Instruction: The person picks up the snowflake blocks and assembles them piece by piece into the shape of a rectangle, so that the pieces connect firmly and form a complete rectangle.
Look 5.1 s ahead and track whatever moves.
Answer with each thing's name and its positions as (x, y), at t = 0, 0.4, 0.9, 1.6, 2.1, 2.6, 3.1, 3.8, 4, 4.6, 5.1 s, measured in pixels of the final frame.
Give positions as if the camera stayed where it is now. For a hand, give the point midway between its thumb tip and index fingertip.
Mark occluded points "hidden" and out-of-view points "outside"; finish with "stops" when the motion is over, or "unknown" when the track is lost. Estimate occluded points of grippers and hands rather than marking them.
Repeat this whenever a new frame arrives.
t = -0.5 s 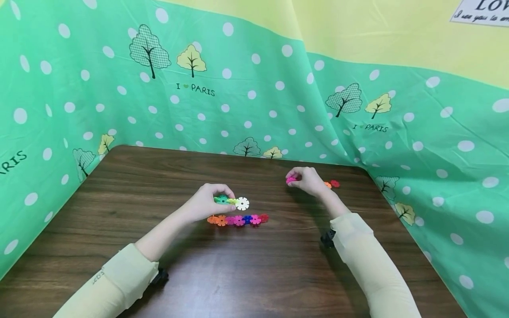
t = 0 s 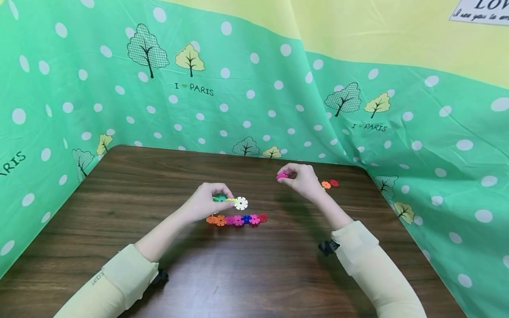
pink snowflake block: (282, 176) (269, 183) (257, 196) (253, 199) (253, 200) (253, 203) stops
right hand: (286, 179) (273, 186) (261, 199) (258, 202) (257, 203) (257, 207) (255, 207) (285, 189) (298, 185) (318, 183) (328, 187)

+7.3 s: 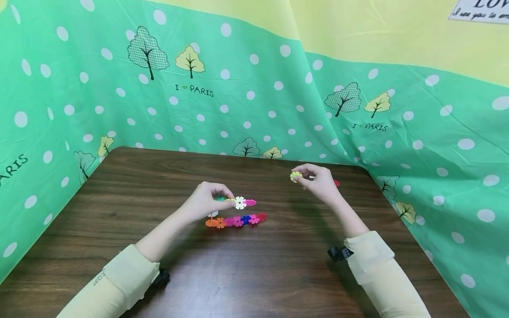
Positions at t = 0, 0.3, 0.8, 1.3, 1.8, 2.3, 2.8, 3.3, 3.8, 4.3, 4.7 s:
yellow-green snowflake block: (295, 177) (286, 181) (270, 193) (262, 202) (258, 204) (258, 204) (258, 206) (257, 208) (256, 205) stops
left hand: (242, 204) (241, 203) (241, 203) (242, 203) (245, 204) (253, 207) (253, 207) (254, 208) (252, 206) stops
right hand: (302, 176) (293, 179) (278, 190) (269, 199) (265, 201) (265, 201) (265, 201) (264, 203) (265, 198) (292, 185) (307, 177)

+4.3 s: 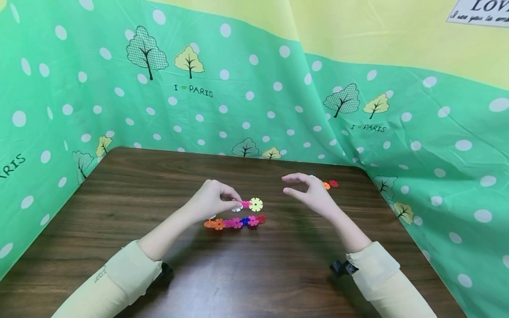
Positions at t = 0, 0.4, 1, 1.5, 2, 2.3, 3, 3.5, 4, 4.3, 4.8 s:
yellow-green snowflake block: (309, 184) (309, 184) (309, 184) (308, 185) (307, 188) (308, 190) (304, 190) (295, 183) (279, 185) (269, 190) (262, 197)
right hand: (291, 185) (307, 177) (316, 182) (316, 186) (316, 188) (315, 189) (310, 193) (300, 186) (286, 187) (278, 192) (271, 198)

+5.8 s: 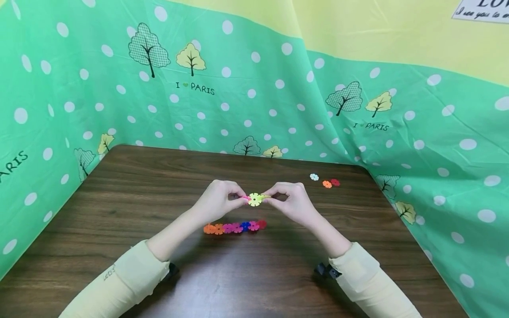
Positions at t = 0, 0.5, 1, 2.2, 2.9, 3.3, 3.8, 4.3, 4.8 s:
multicolored snowflake block assembly: (235, 225) (233, 223) (226, 221) (237, 230) (244, 233) (244, 235) (244, 234) (246, 231) (248, 228)
pink snowflake block: (246, 199) (243, 195) (235, 194) (229, 205) (229, 213) (229, 216) (226, 216) (228, 215) (230, 212)
yellow-green snowflake block: (254, 200) (252, 193) (242, 189) (231, 197) (230, 204) (230, 207) (226, 208) (227, 206) (229, 203)
yellow-green snowflake block: (264, 197) (261, 188) (248, 183) (233, 189) (230, 195) (230, 199) (225, 200) (226, 197) (229, 195)
white snowflake block: (314, 177) (314, 177) (314, 177) (314, 177) (311, 179) (307, 183) (304, 179) (294, 174) (281, 176)
left hand: (255, 202) (253, 200) (245, 191) (236, 193) (236, 201) (236, 205) (233, 205) (234, 202) (237, 200)
right hand: (270, 199) (281, 190) (307, 179) (323, 180) (319, 181) (315, 182) (310, 180) (300, 175) (286, 177)

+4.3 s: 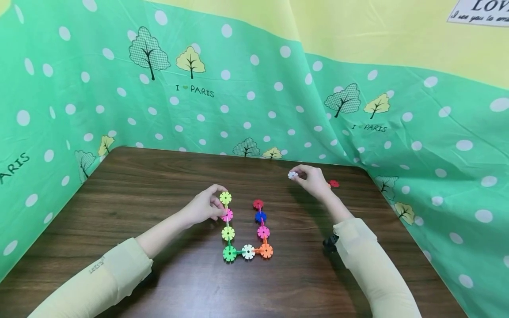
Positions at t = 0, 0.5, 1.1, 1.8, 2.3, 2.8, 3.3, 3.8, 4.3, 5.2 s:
pink snowflake block: (227, 216) (229, 213) (232, 207) (233, 207) (232, 206) (232, 207) (233, 208) (234, 212) (230, 209) (228, 208)
yellow-green snowflake block: (225, 198) (228, 196) (231, 190) (232, 190) (231, 190) (233, 190) (233, 191) (234, 194) (230, 191) (228, 191)
white snowflake block: (293, 175) (279, 176) (254, 184) (242, 189) (241, 190) (242, 190) (243, 190) (243, 194) (239, 192) (237, 190)
left hand: (234, 203) (237, 201) (240, 195) (241, 194) (240, 194) (241, 191) (241, 189) (241, 192) (238, 191) (235, 190)
right hand: (299, 176) (285, 178) (261, 187) (250, 191) (249, 192) (249, 193) (249, 193) (249, 196) (271, 187) (326, 180)

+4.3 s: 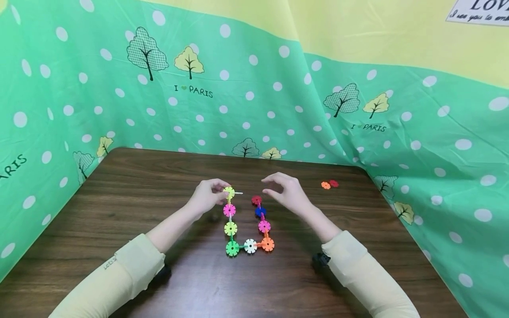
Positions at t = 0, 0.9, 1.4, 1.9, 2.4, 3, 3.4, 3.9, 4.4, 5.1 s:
orange snowflake block: (325, 185) (325, 185) (325, 185) (324, 188) (321, 185) (303, 177) (286, 175) (267, 180) (253, 189) (248, 192)
right hand: (271, 187) (325, 180) (330, 184) (332, 187) (326, 184) (308, 179) (293, 178) (273, 183) (260, 193) (254, 196)

